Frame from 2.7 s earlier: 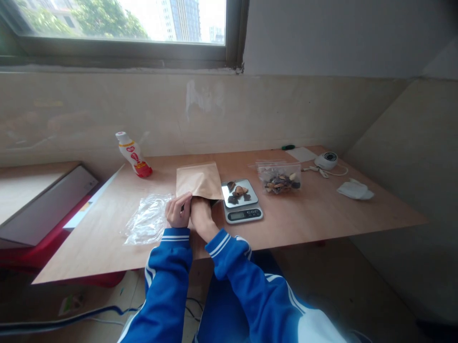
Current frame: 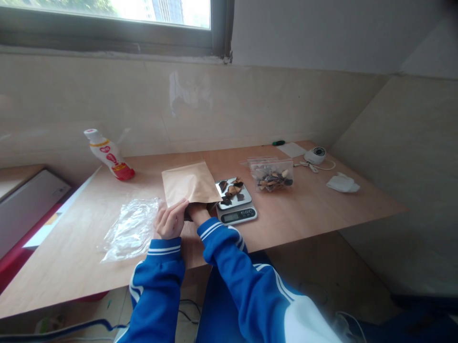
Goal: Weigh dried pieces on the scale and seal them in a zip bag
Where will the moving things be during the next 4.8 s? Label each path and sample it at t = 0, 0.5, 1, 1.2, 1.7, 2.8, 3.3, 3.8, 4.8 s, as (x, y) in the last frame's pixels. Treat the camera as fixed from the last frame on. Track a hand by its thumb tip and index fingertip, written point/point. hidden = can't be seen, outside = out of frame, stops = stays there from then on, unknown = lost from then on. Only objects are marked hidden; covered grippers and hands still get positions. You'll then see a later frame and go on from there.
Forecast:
left hand: (183, 207)/(188, 202) (183, 206)/(188, 201) (180, 206)/(184, 202) (179, 207)/(182, 202) (179, 207)/(182, 203) (180, 208)/(184, 203) (181, 208)/(186, 203) (182, 208)/(186, 203) (176, 207)/(178, 203)

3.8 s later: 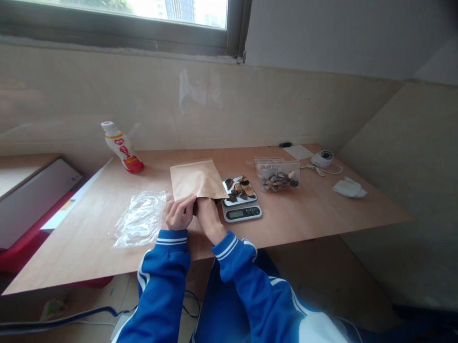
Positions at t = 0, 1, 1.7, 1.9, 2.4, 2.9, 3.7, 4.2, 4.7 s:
brown kraft paper pouch: (197, 181) (196, 183) (189, 179) (189, 175) (191, 173) (191, 173) (191, 173) (191, 173) (185, 174)
curled brown dried peel piece: hidden (232, 196) (237, 183) (245, 180) (246, 181) (246, 181) (246, 181) hidden hidden
left hand: (190, 201)/(195, 197) (184, 200)/(187, 196) (175, 195)/(176, 191) (180, 192)/(181, 189) (167, 200)/(165, 195) (159, 205)/(162, 194) (165, 204)/(168, 197) (167, 203)/(168, 196) (171, 199)/(177, 190)
right hand: (195, 202)/(190, 207) (232, 197)/(237, 192) (237, 182)/(233, 178) (254, 183)/(246, 180) (290, 201)/(283, 198) (289, 202)/(282, 199) (249, 194)/(242, 191) (226, 186)/(223, 187) (236, 176)/(235, 177)

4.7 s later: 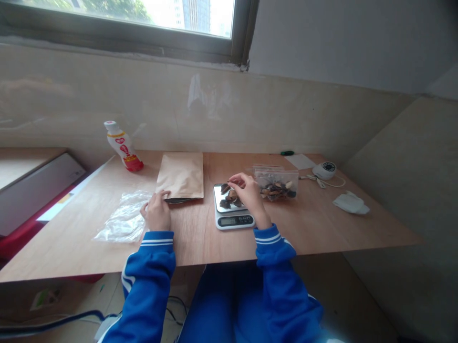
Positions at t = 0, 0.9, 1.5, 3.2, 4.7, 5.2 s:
brown kraft paper pouch: (181, 176) (182, 176) (181, 176) (181, 176) (190, 182) (190, 185)
pile of empty clear zip bags: (124, 219) (124, 219) (129, 216) (136, 213) (125, 217) (125, 217)
left hand: (165, 200)/(171, 192) (160, 202)/(168, 197) (145, 224)/(141, 218) (117, 230)/(115, 212) (185, 189)/(185, 183) (190, 198)/(189, 191)
right hand: (230, 183)/(229, 183) (217, 190)/(214, 191) (256, 205)/(248, 205) (210, 225)/(204, 231) (174, 183)/(169, 177) unknown

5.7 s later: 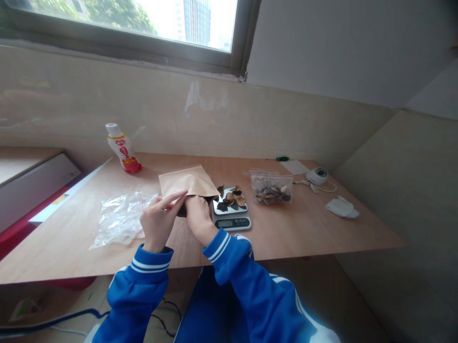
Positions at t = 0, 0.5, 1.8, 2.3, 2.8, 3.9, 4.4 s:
orange-brown dried peel piece: hidden (223, 209) (228, 208) (228, 208) (228, 208) (237, 210) (230, 198)
small dark dried peel piece: hidden hidden hidden (251, 196) hidden (265, 215) (265, 215)

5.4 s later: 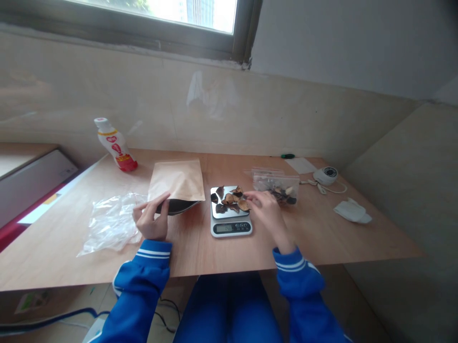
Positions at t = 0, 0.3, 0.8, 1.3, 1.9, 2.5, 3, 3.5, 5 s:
pile of empty clear zip bags: (112, 224) (112, 224) (112, 224) (103, 219) (129, 220) (118, 228) (124, 199) (129, 214) (129, 214)
clear zip bag with red seal line: hidden hidden hidden hidden hidden (164, 203) (192, 247) (201, 252) (207, 209)
left hand: (166, 201)/(166, 194) (166, 201)/(166, 194) (166, 202)/(166, 194) (143, 215)/(136, 208) (113, 219)/(109, 209) (159, 234)/(155, 216) (121, 219)/(133, 203) (197, 249)/(198, 221) (188, 211)/(197, 198)
right hand: (250, 200)/(243, 197) (229, 187)/(221, 186) (259, 214)/(248, 212) (271, 235)/(260, 231) (231, 239)/(219, 232) (167, 224)/(165, 221) (199, 243)/(199, 247) (202, 243)/(203, 248) (242, 205)/(244, 203)

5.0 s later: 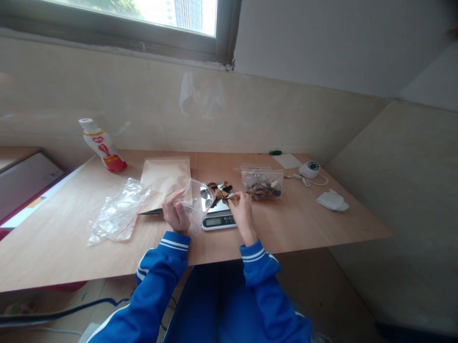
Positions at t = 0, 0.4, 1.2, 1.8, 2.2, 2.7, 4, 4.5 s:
bunch of dried peel pieces: (220, 194) (221, 191) (217, 193) (212, 189) (184, 209) stops
dark curled dried peel piece: hidden hidden hidden hidden hidden (226, 187) (216, 190) (222, 190)
left hand: (176, 206)/(186, 194) (177, 206)/(182, 194) (168, 206)/(176, 195) stops
right hand: (230, 200)/(231, 197) (231, 190)/(232, 189) (209, 207)/(209, 196) (219, 190)/(218, 188) (217, 183)/(206, 177) (204, 195)/(203, 194) (213, 190)/(211, 191) (223, 191)/(219, 188)

